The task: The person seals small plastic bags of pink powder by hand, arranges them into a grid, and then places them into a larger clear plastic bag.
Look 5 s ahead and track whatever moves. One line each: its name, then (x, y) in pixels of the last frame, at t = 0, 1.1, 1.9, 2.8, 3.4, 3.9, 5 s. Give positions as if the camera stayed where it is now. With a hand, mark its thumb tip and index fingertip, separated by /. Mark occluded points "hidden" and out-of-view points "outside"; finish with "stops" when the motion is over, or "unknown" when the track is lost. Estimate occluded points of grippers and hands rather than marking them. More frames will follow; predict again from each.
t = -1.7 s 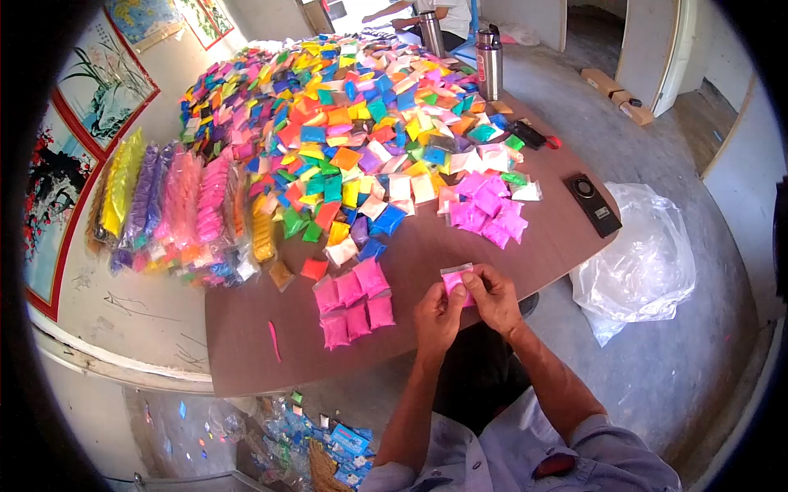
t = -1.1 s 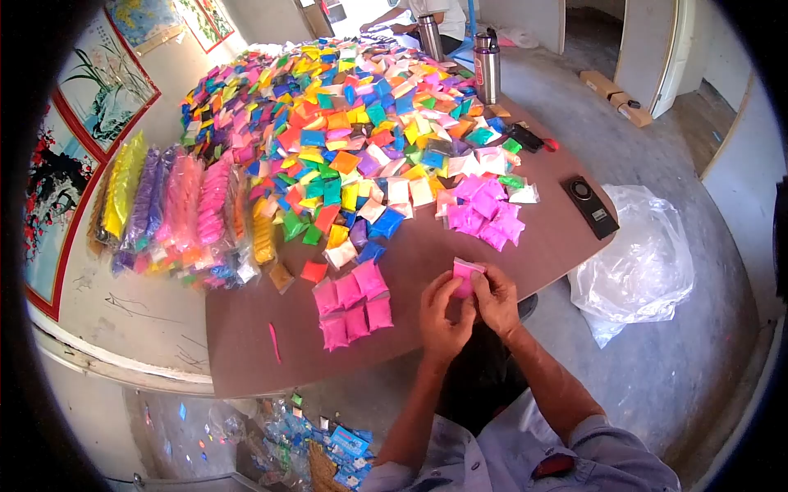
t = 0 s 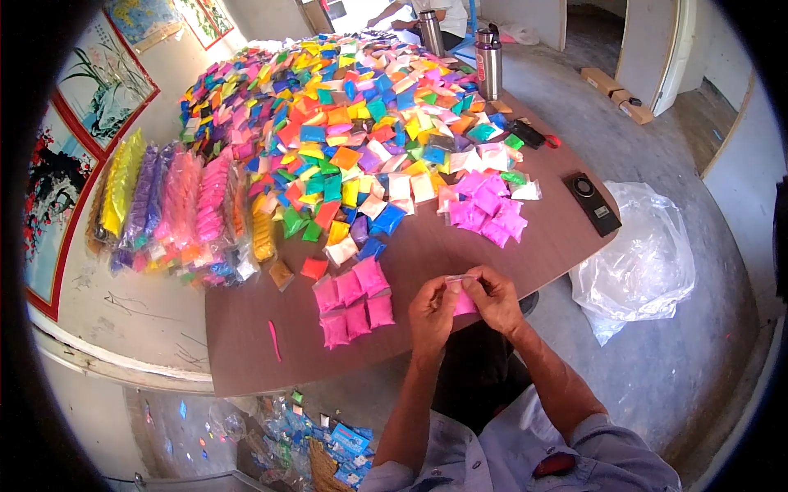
small bag of pink powder: (462, 295) (462, 283) (463, 275) (462, 294) (462, 301) (461, 302) (460, 292)

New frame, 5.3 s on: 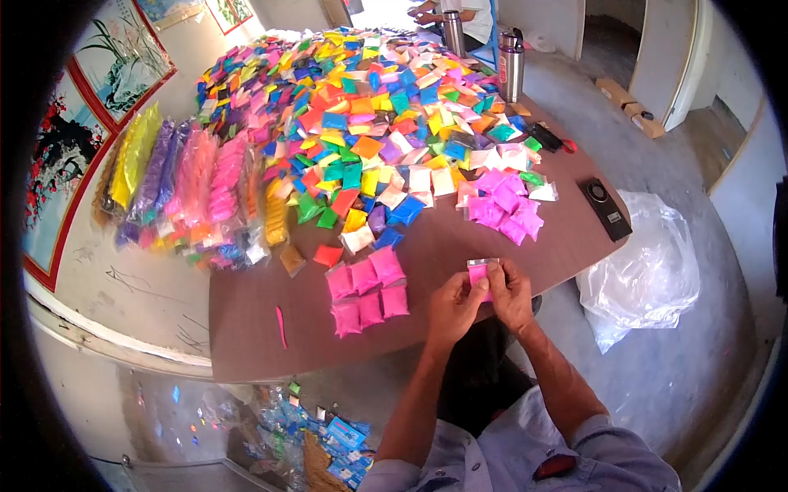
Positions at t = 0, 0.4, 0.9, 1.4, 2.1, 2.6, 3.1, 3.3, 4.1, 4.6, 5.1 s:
small bag of pink powder: (481, 278) (479, 278) (479, 272) (478, 275) (478, 287) (479, 294) (479, 297) (477, 296) (479, 290) (479, 291) (479, 297)
left hand: (481, 280)/(482, 277) (478, 279)/(479, 275) (478, 282)/(477, 276) (477, 281)/(476, 275) (472, 277)/(475, 271) (471, 275)/(474, 271) (472, 276)/(474, 274) (473, 278)/(475, 275) (464, 273)/(468, 273) (466, 273)/(469, 275) (472, 278)/(474, 276)
right hand: (491, 265)/(486, 269) (488, 266)/(483, 266) (489, 264)/(485, 265) (488, 265)/(485, 266) (484, 273)/(482, 273) (483, 275)/(481, 273) (483, 276)/(481, 275) (484, 276)/(483, 274) (485, 273)/(482, 276) (486, 274)/(484, 276) (480, 285)/(477, 271)

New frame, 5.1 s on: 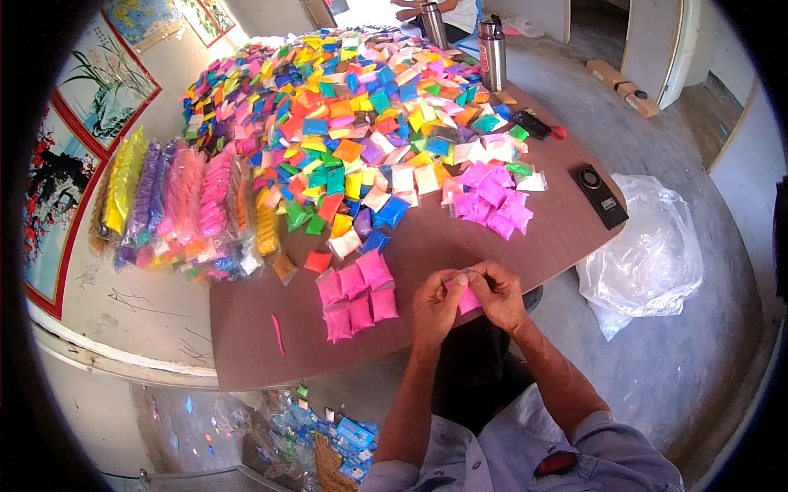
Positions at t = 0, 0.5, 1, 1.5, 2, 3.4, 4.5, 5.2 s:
small bag of pink powder: (468, 296) (463, 294) (466, 340) (456, 359) (460, 356) (462, 366) (460, 378) (458, 375)
left hand: (459, 278)/(461, 275) (453, 280)/(455, 277) (460, 341)/(461, 339) (456, 365)/(458, 362) (459, 367)/(462, 374) (454, 362)/(456, 362) (446, 362)/(452, 362) (447, 362)/(452, 360)
right hand: (467, 285)/(465, 270) (467, 283)/(467, 276) (475, 336)/(469, 335) (466, 355)/(463, 359) (472, 349)/(466, 354) (467, 357)/(462, 360) (461, 362)/(461, 362) (461, 362)/(461, 360)

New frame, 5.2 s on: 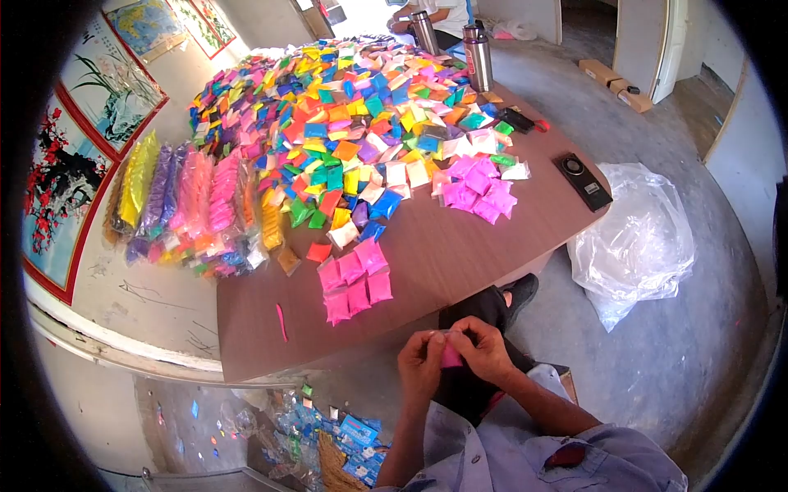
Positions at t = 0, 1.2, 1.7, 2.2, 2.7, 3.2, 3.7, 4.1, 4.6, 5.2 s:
small bag of pink powder: (449, 351) (455, 338) (457, 333) (451, 329) (449, 325) (405, 307) (427, 285) (442, 274) (443, 267) (475, 251)
thin pink plastic tool: (281, 322) (281, 322) (281, 322) (281, 322) (281, 322) (281, 322) (281, 320) (288, 318) (287, 322) (362, 291)
left hand: (438, 337)/(442, 336) (458, 343)/(460, 338) (450, 342)/(452, 337) (449, 342)/(447, 339) (451, 340)/(440, 330) (354, 341)/(353, 336) (284, 329)/(276, 329) (281, 323)/(278, 327) (284, 326)/(280, 331) (367, 290)/(365, 283)
right hand: (451, 337)/(451, 336) (462, 325)/(460, 327) (464, 320)/(461, 321) (462, 320)/(457, 321) (462, 317)/(457, 317) (411, 296)/(412, 287) (425, 271)/(426, 260) (449, 263)/(457, 255) (447, 285)/(449, 263) (485, 268)/(480, 250)

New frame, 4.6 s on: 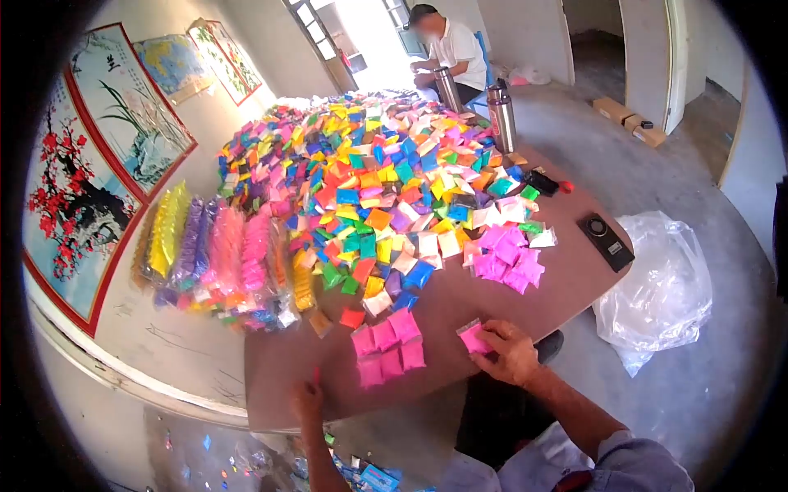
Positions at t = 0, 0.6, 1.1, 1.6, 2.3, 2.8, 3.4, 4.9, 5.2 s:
small bag of pink powder: (475, 338) (506, 322) (509, 322) (510, 320) (510, 321) (510, 320) (510, 322) (507, 328) (505, 328)
thin pink plastic tool: (316, 379) (394, 356) (482, 320) (496, 312) (495, 321) (499, 312) (499, 324) (492, 330) (499, 338)
left hand: (315, 384)/(311, 388) (403, 361)/(401, 355) (478, 326)/(477, 321) (492, 314)/(490, 310) (492, 325)/(490, 323) (494, 313)/(494, 309) (495, 327)/(492, 325) (490, 333)/(486, 332) (496, 341)/(493, 340)
right hand: (478, 355)/(480, 334) (514, 337)/(510, 321) (520, 334)/(518, 319) (518, 330)/(517, 319) stops

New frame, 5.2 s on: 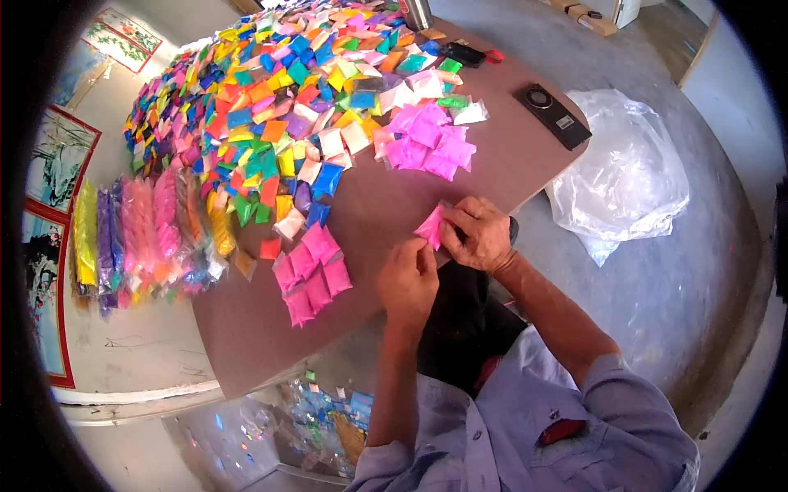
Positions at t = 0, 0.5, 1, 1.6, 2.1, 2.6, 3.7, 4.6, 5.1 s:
small bag of pink powder: (433, 228) (433, 225) (427, 223) (427, 220) (427, 220) (429, 217) (433, 226) (419, 219) (418, 217)
thin pink plastic tool: (431, 240) (419, 237) (424, 231) (397, 229) hidden hidden hidden (400, 236) (391, 248)
left hand: (425, 246)/(421, 245) (421, 245)/(417, 243) (421, 244)/(417, 241) (398, 238)/(393, 236) (414, 228)/(411, 230) (421, 224)/(418, 225) (416, 237)/(414, 234) (400, 243)/(395, 244) (391, 258)/(387, 262)

